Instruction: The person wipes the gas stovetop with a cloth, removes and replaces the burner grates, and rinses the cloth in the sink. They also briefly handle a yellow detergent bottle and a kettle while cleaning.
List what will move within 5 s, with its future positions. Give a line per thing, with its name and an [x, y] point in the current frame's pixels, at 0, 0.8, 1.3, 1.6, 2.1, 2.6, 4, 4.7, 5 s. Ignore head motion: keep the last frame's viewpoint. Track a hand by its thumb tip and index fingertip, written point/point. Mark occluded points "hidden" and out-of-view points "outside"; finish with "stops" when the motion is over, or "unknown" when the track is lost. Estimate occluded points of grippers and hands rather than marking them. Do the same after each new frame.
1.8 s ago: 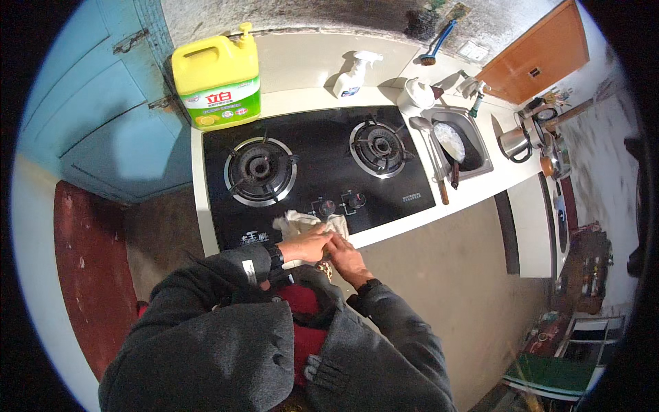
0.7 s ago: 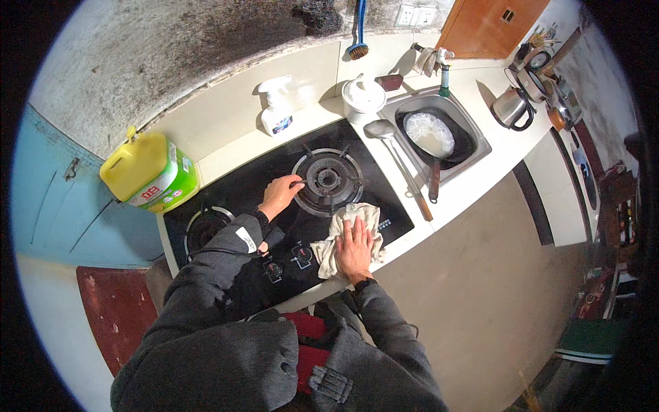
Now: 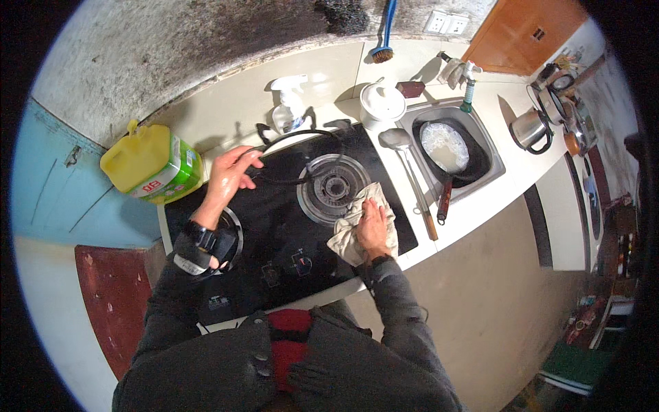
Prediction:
off-white cleaning cloth: [360, 225] [367, 172] [340, 148] [309, 155] [290, 202] [291, 198] [290, 206] [329, 241] [355, 235]
black burner grate: [295, 150] [263, 188] [248, 189] [232, 187] [227, 208] [213, 221] [224, 217] [227, 235] [234, 239]
left hand: [253, 152]/[259, 153] [222, 201]/[227, 199] [211, 207]/[219, 208] [197, 209]/[204, 206] [192, 228]/[199, 224] [181, 240]/[188, 235] [185, 233]/[192, 231] [187, 247]/[195, 242] [192, 251]/[200, 249]
right hand: [364, 219]/[364, 203] [369, 165]/[365, 157] [340, 156]/[340, 150] [309, 164]/[305, 164] [296, 227]/[291, 213] [287, 182]/[292, 175] [281, 185]/[283, 170] [333, 231]/[327, 219] [362, 219]/[354, 208]

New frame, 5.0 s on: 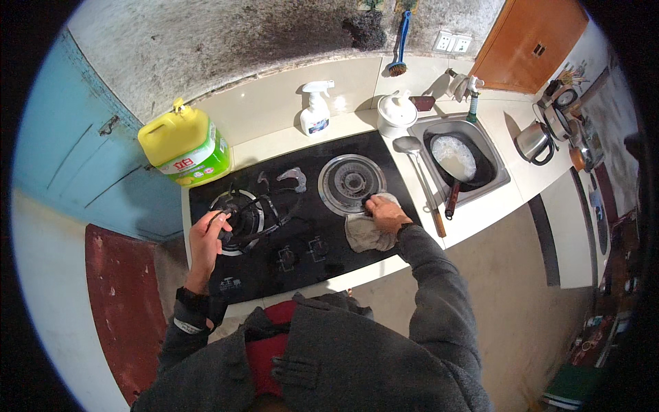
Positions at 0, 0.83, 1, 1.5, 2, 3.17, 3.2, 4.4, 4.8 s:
off-white cleaning cloth: [369, 229] [370, 228] [370, 230] [379, 208] [376, 184] [387, 232] [389, 231] [388, 240] [360, 213]
black burner grate: [264, 203] [281, 195] [286, 190] [287, 181] [284, 172] [285, 198] [285, 198] [279, 189] [276, 191]
left hand: [220, 215]/[227, 215] [239, 204]/[246, 205] [244, 200]/[249, 199] [246, 190]/[250, 192] [245, 187]/[247, 188] [240, 206]/[246, 206] [240, 206]/[246, 206] [235, 198]/[241, 200] [231, 200]/[239, 201]
right hand: [376, 214]/[369, 203] [383, 208]/[386, 194] [381, 205]/[381, 195] [378, 172]/[371, 169] [355, 158]/[348, 159] [395, 221]/[384, 216] [399, 222]/[387, 218] [363, 219]/[363, 205] [369, 192]/[364, 191]

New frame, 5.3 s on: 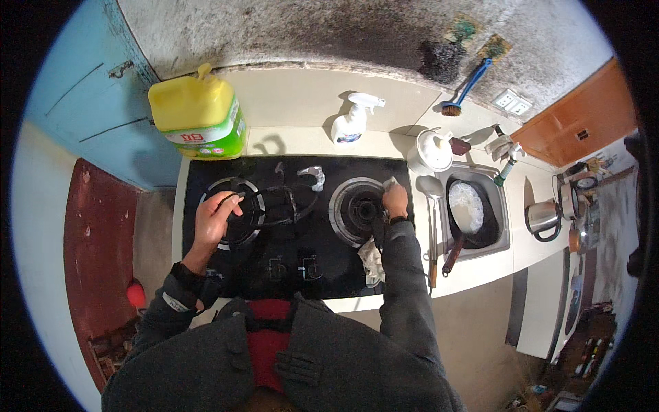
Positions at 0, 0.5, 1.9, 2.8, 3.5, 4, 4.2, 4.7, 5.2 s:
off-white cleaning cloth: [373, 252] [394, 206] [388, 204] [377, 227] [387, 246] [412, 237] [419, 232] [404, 255] [388, 272]
black burner grate: [281, 196] [271, 196] [261, 225] [258, 217] [298, 218] [360, 206] [368, 205] stops
left hand: [233, 197]/[239, 199] [226, 199]/[232, 200] [210, 230]/[219, 229] [210, 222]/[218, 222] [255, 213]/[261, 212] [320, 200]/[322, 196] [338, 202]/[339, 196] [346, 212]/[347, 203] [340, 215]/[341, 205]
right hand: [386, 191]/[386, 188] [343, 187]/[338, 183] [388, 186]/[391, 186] [335, 226]/[335, 221] [344, 244]/[340, 233] [390, 237]/[388, 227] [409, 227]/[409, 218] [379, 262]/[385, 249] [398, 265]/[400, 260]

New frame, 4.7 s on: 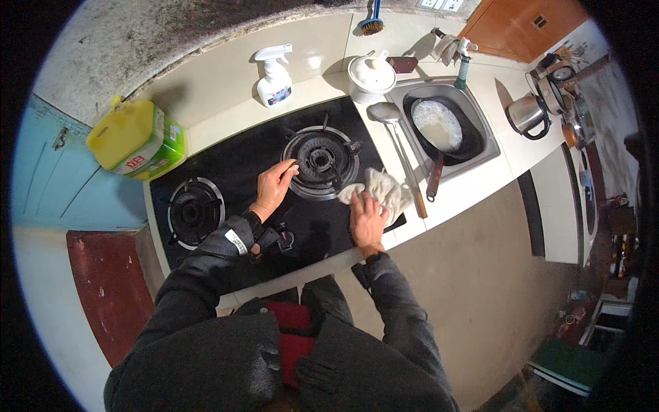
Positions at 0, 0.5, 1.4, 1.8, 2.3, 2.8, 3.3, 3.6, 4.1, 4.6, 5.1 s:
off-white cleaning cloth: [379, 193] [365, 215] [305, 241] [237, 294] [374, 244] [323, 260] [251, 340] [274, 346] [285, 351] [267, 355] [260, 361]
left hand: [294, 168]/[293, 159] [292, 174]/[292, 164] [249, 243]/[255, 230] [240, 287]/[247, 274] [207, 311]/[214, 305] [203, 316]/[212, 312] [226, 317]/[233, 308] [260, 330]/[268, 324] [276, 351]/[282, 326] [263, 350]/[271, 340] [260, 324]/[278, 321]
right hand: [355, 208]/[356, 192] [373, 204]/[376, 199] [302, 264]/[302, 246] [242, 302]/[237, 290] [365, 247]/[376, 241] [305, 265]/[313, 259] [266, 328]/[256, 317] [289, 349]/[280, 330] [307, 356]/[307, 337] [309, 351]/[312, 338] [273, 361]/[270, 349]

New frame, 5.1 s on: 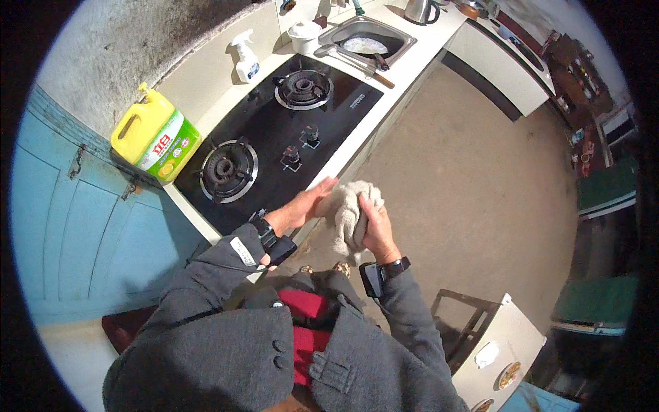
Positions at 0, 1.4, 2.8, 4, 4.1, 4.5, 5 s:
off-white cleaning cloth: [352, 214] [356, 153] [245, 306] [208, 268] [214, 253] [252, 227] [247, 222]
left hand: [331, 181]/[344, 186] [346, 154]/[351, 155] [236, 310]/[243, 308] [190, 266]/[202, 263] [197, 249]/[210, 242] [199, 180]/[198, 168] [208, 175]/[209, 172]
right hand: [363, 196]/[353, 189] [368, 120]/[371, 119] [258, 262]/[263, 256] [230, 247]/[229, 241] [242, 227]/[233, 218] [262, 218]/[258, 207] [253, 214]/[254, 205]

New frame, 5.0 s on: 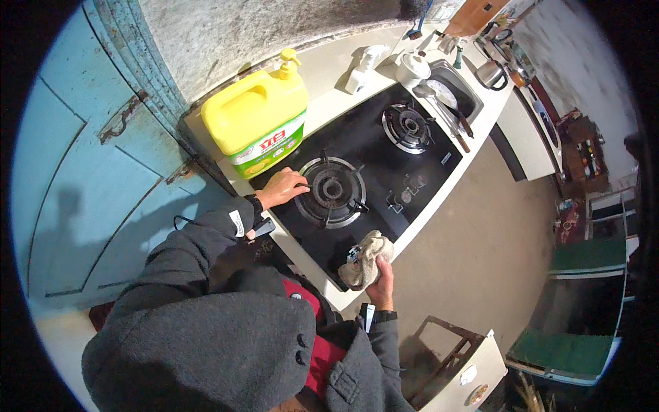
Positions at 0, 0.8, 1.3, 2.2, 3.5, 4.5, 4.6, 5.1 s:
off-white cleaning cloth: [366, 261] [357, 245] [372, 214] [367, 216] [365, 192] [363, 221] [362, 223] [337, 241]
black burner grate: [332, 190] [342, 174] [273, 213] [280, 215] [275, 216] [263, 229] stops
left hand: [307, 191]/[304, 185] [322, 149]/[318, 157] [247, 201]/[249, 210] [250, 207]/[250, 219] [248, 218]/[252, 226] [232, 227]/[233, 238] [232, 227]/[233, 236] [229, 223]/[230, 230]
right hand: [379, 257]/[373, 245] [368, 234]/[364, 226] [373, 201]/[378, 201] [363, 198]/[364, 196] [330, 161]/[329, 161] [357, 208]/[362, 194] [355, 211]/[361, 197] [329, 236]/[344, 216]

